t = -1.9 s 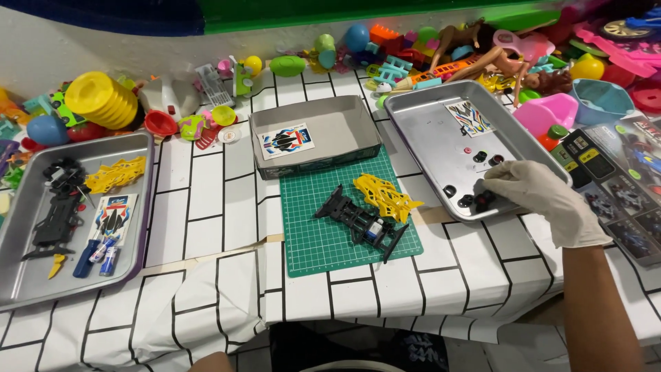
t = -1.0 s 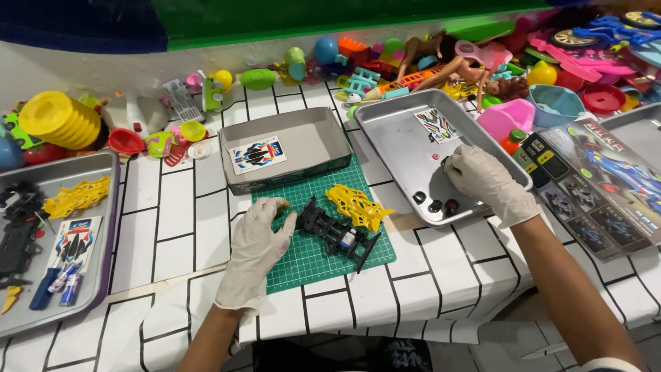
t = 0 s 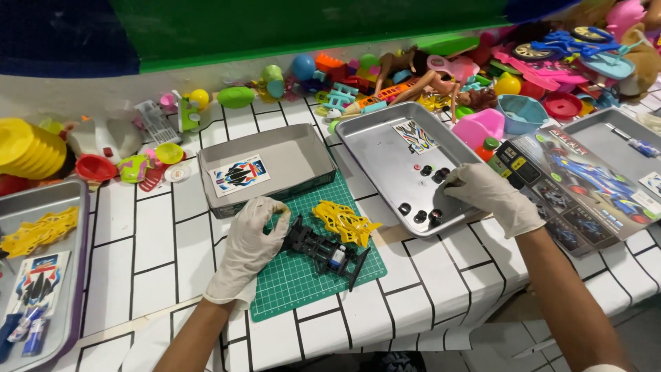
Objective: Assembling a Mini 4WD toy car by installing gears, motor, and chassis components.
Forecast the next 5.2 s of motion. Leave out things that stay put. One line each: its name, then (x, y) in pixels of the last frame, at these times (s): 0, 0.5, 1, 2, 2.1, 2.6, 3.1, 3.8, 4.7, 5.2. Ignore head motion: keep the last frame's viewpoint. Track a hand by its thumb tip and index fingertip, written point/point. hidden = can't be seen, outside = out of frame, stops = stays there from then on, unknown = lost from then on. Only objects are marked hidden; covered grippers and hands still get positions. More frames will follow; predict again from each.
small black wheel: (452, 184) (444, 173) (315, 207) (310, 221) (309, 221) (310, 219) (308, 220) (309, 222) (305, 218) (376, 179)
left hand: (288, 215)/(281, 211) (286, 216)/(280, 213) (316, 218)/(315, 203) (312, 233)/(308, 219) (312, 232)/(308, 220) (309, 232)/(308, 219) (309, 232)/(309, 220) (311, 231)/(307, 215) (305, 223)/(305, 209) (290, 213)/(285, 195)
right hand: (447, 195)/(448, 187) (442, 180)/(437, 169) (319, 216)/(311, 199) (323, 226)/(312, 213) (321, 227)/(311, 214) (322, 228)/(313, 212) (319, 232)/(310, 215) (318, 236)/(314, 214) (312, 231)/(306, 208) (375, 185)/(371, 168)

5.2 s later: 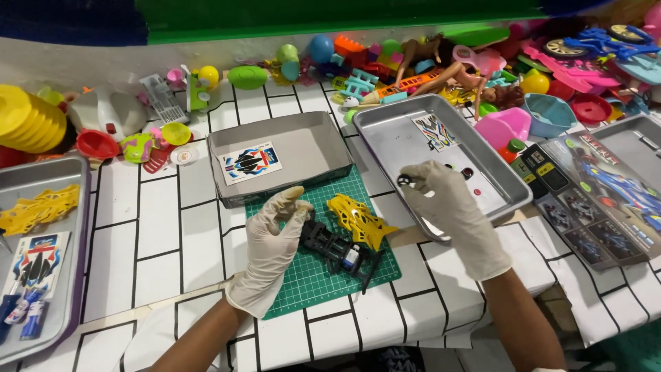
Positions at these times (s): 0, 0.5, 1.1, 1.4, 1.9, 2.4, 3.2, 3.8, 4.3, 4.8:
small black wheel: (404, 181) (469, 206) stops
small black wheel: (467, 174) (472, 171) (465, 168) (455, 164) (329, 218) (325, 217) stops
left hand: (308, 210)/(303, 191) (315, 215)/(314, 201) (313, 217)/(314, 203) (317, 217)/(316, 205) (322, 225)/(325, 216) (322, 228)/(325, 217) (325, 229)/(322, 208) (324, 234)/(322, 220) stops
right hand: (400, 186)/(397, 167) (470, 180)/(464, 167) (457, 178)/(448, 164) (445, 171)/(439, 158) (328, 230)/(322, 209) (334, 230)/(330, 210) (333, 228)/(330, 211) (336, 234)/(330, 216) stops

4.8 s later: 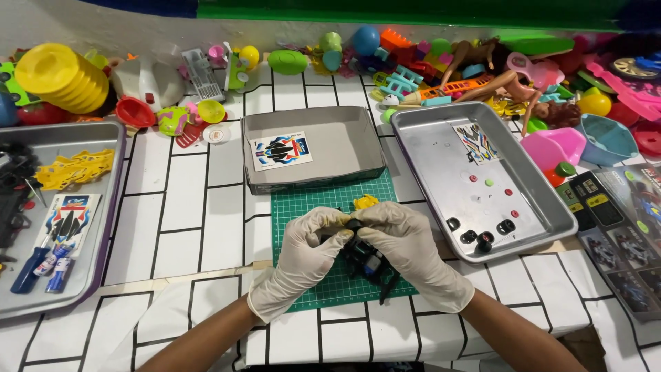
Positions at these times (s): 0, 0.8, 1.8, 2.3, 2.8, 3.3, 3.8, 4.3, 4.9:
small black wheel: (353, 224) (343, 212) (336, 206) (337, 210) (333, 208) (334, 207) (337, 211) (344, 210) (349, 227)
left hand: (352, 234)/(351, 224) (343, 221)/(345, 207) (337, 215)/(336, 196) (337, 219)/(339, 204) (337, 218)/(336, 204) (335, 217)/(335, 203) (337, 224)/(336, 205) (339, 225)/(338, 203) (351, 238)/(346, 225)
right hand: (363, 234)/(359, 223) (356, 234)/(354, 217) (511, 196)/(516, 191) (352, 223)/(350, 212) (357, 229)/(351, 219) (358, 232)/(352, 219) (373, 229)/(360, 206) (368, 222)/(359, 203) (356, 244)/(355, 206)

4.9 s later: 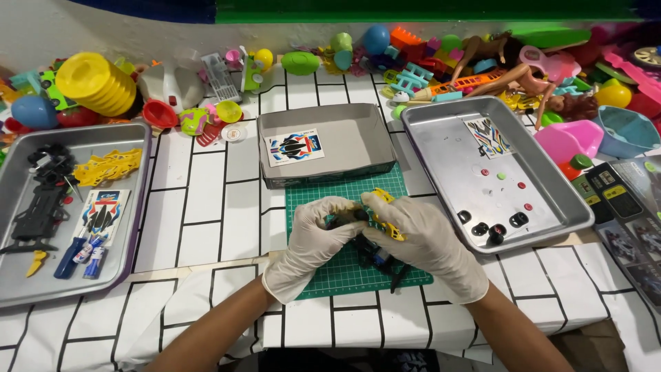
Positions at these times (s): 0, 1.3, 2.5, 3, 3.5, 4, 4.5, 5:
black toy car chassis with motor: (379, 256) (364, 258) (358, 246) (360, 246) (354, 248) (354, 244) (349, 243) (348, 243)
yellow toy car body shell: (386, 215) (386, 208) (381, 191) stops
small black wheel: (360, 214) hidden hidden hidden (380, 270) stops
small green gear: (501, 176) (501, 176) (501, 176) (501, 176) (472, 176) (445, 177) hidden hidden
left hand: (363, 225)/(358, 214) (365, 299)/(365, 231) (364, 279)/(356, 222) (367, 280)/(356, 224) (353, 233)/(353, 212) (350, 272)/(354, 223) stops
right hand: (368, 231)/(366, 194) (405, 268)/(397, 251) (383, 286)/(375, 264) (380, 278)/(374, 254) (503, 177)/(506, 166) (448, 184)/(445, 174) (373, 233)/(368, 224) (372, 231)/(366, 223)

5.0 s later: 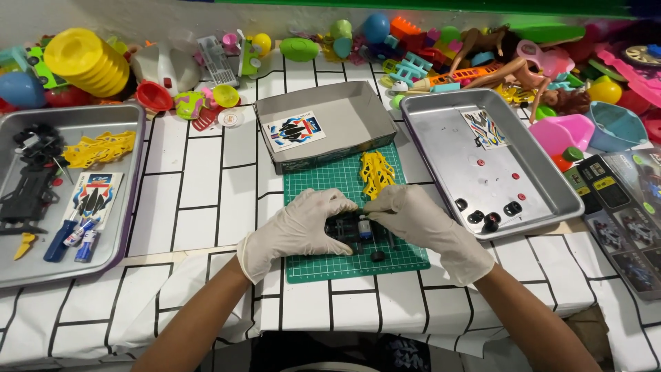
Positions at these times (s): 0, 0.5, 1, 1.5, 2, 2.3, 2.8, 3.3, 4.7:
left hand: (349, 257)/(353, 209) (370, 210)/(362, 205) (372, 216)/(363, 210) (370, 215)/(365, 211) (366, 215)/(366, 210) (364, 216)/(362, 212) (371, 212)/(364, 209) (371, 215)/(366, 209) (368, 243)/(364, 209)
right hand: (371, 218)/(365, 210) (382, 265)/(373, 244) (381, 265)/(372, 245) (382, 264)/(375, 244) (383, 264)/(377, 244) (383, 263)/(379, 245) (382, 262)/(381, 244) (382, 263)/(380, 244) (385, 256)/(394, 245)

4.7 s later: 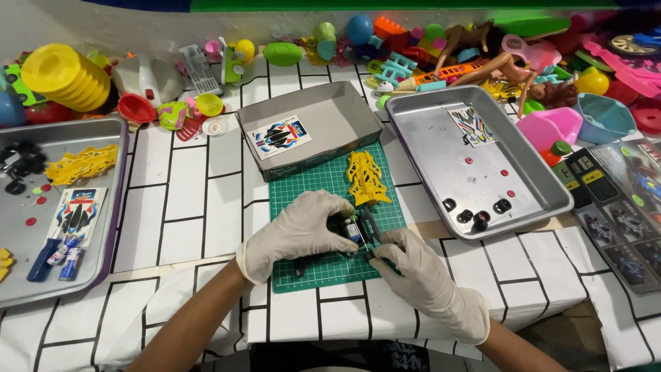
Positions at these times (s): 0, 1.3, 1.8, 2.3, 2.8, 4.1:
left hand: (355, 250)/(350, 215) (356, 267)/(355, 206) (353, 261)/(339, 210) (360, 262)/(342, 198) (360, 255)/(342, 190) (361, 262)/(346, 194)
right hand: (373, 262)/(380, 251) (360, 260)/(377, 249) (377, 251)/(385, 230) (450, 211)/(447, 196) (501, 201)/(500, 193) (492, 214)/(495, 209)

